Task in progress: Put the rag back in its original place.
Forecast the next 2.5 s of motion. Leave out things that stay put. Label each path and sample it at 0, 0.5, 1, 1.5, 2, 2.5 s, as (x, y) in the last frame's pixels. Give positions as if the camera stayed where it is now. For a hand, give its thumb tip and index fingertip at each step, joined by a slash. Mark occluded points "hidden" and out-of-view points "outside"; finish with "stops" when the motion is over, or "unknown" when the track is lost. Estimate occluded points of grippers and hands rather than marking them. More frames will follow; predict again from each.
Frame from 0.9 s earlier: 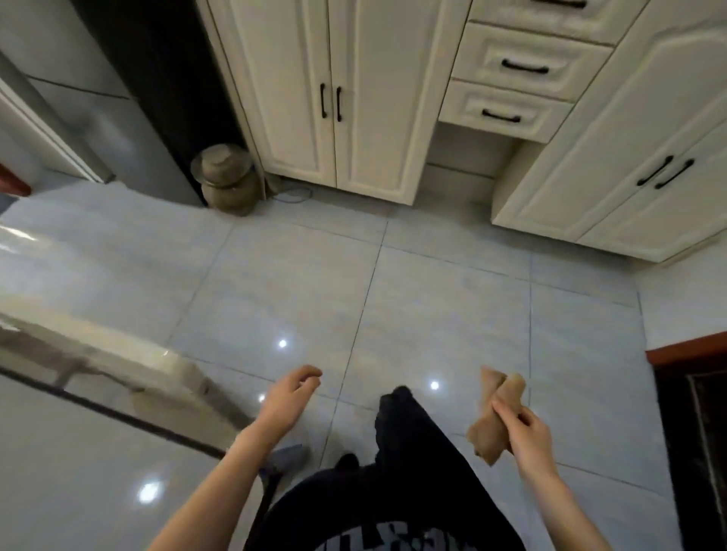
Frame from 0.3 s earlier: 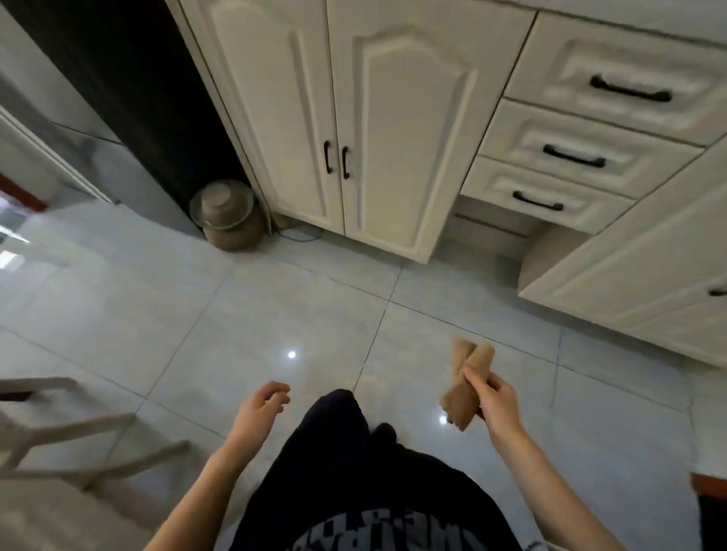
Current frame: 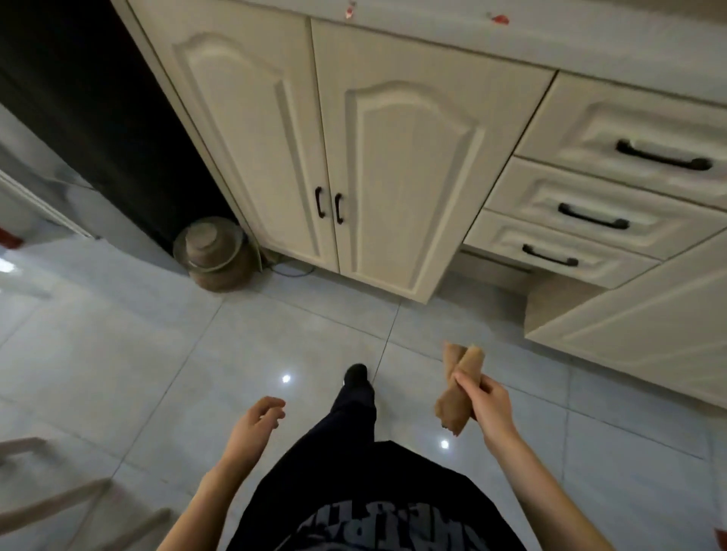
brown cloth rag: (459, 389) (462, 258) outside outside (568, 7) outside
left hand: (277, 412)/(288, 410) (343, 223)/(347, 223) outside outside outside outside
right hand: (454, 373)/(456, 380) (462, 249)/(460, 255) outside outside outside outside

